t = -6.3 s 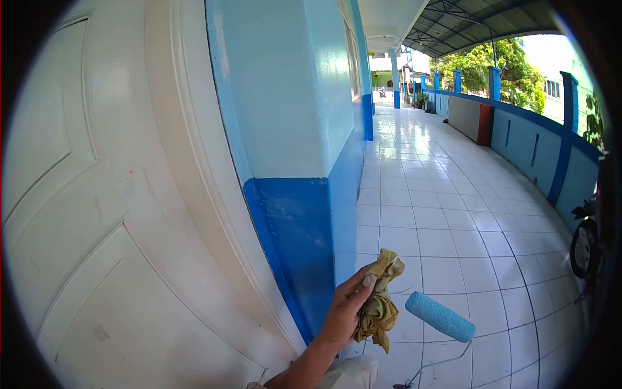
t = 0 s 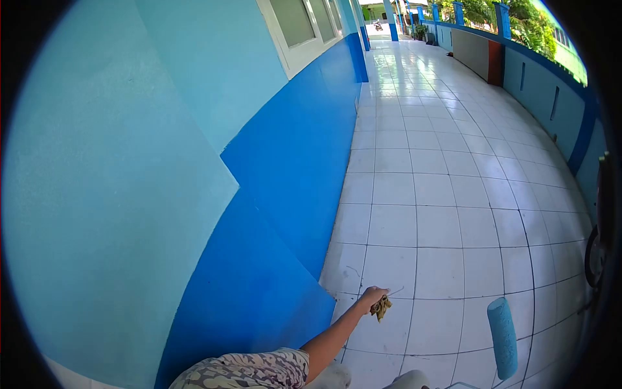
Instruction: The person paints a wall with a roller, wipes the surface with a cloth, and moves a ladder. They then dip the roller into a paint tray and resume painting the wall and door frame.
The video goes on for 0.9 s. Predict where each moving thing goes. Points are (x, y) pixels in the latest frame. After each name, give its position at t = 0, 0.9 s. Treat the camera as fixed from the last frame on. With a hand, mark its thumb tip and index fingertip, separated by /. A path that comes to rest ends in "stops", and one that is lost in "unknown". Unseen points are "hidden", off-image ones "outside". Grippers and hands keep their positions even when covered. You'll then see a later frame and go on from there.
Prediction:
light blue paint roller: (502, 338) (501, 115)
crumpled yellow-brown cloth: (381, 306) (399, 284)
left hand: (388, 293)/(383, 299) (396, 263)/(403, 275)
right hand: outside (547, 189)/(540, 191)

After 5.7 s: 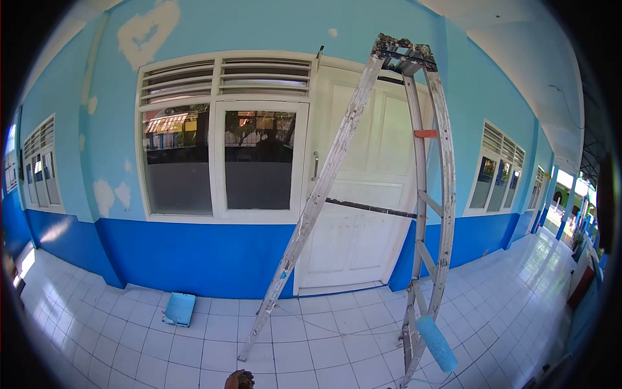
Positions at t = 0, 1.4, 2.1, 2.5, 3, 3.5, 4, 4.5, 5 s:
light blue paint roller: (436, 343) (140, 329) (150, 297) (160, 292) (173, 293) (177, 298) (176, 304) stops
crumpled yellow-brown cloth: (245, 379) outside (102, 345) (120, 316) hidden hidden hidden hidden hidden
left hand: (247, 375)/(251, 377) (127, 383)/(131, 387) (100, 337)/(105, 339) (121, 311)/(124, 314) (131, 319)/(132, 323) (131, 314)/(132, 318) stops
right hand: outside/(387, 388) (142, 362)/(146, 363) (150, 312)/(150, 315) (161, 304)/(160, 305) (172, 303)/(174, 304) (177, 308)/(179, 309) (175, 314)/(177, 315) stops

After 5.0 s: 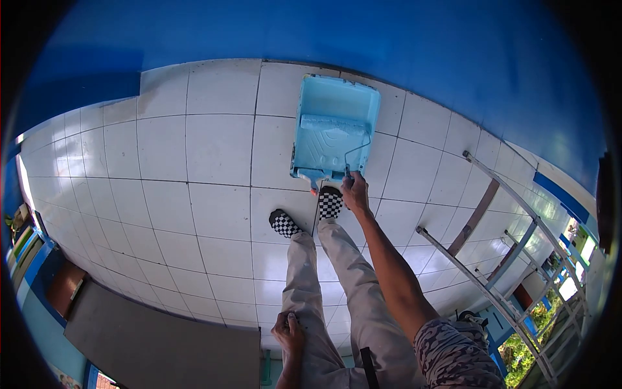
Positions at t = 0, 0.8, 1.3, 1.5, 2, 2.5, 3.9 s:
light blue paint roller: (333, 125) (331, 144) (330, 142) (330, 142) (332, 131) (334, 125) (330, 149)
right hand: (344, 177)/(346, 176) (340, 195)/(341, 193) (341, 192)/(342, 190) (339, 192)/(341, 191) (341, 184)/(344, 181) (343, 174)/(345, 171) (339, 192)/(340, 191)

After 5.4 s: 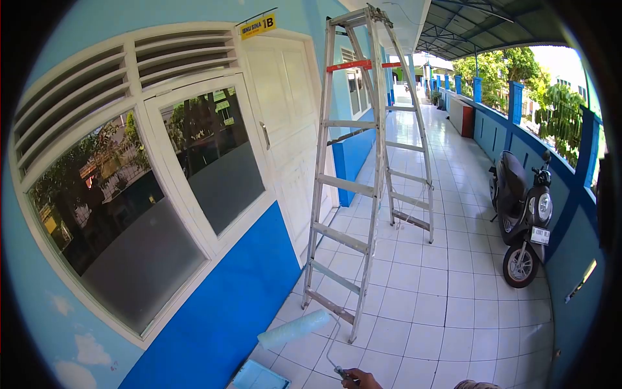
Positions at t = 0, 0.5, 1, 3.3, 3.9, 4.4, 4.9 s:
light blue paint roller: hidden (408, 275) (462, 217) hidden hidden (390, 101) (400, 98)
aluminium stepladder: (367, 180) (367, 180) (367, 180) hidden hidden (336, 125) (337, 121)

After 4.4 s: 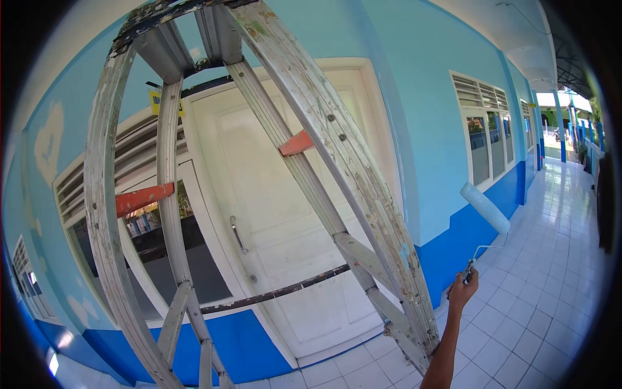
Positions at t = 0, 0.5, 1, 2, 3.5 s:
light blue paint roller: (485, 208) (505, 211) (524, 219) hidden (501, 274)
aluminium stepladder: (262, 277) (267, 270) (272, 269) (283, 309) (313, 312)
left hand: outside/(173, 388) outside outside outside outside
right hand: (460, 274)/(466, 266) (474, 291)/(482, 280) (484, 333)/(498, 317) unknown

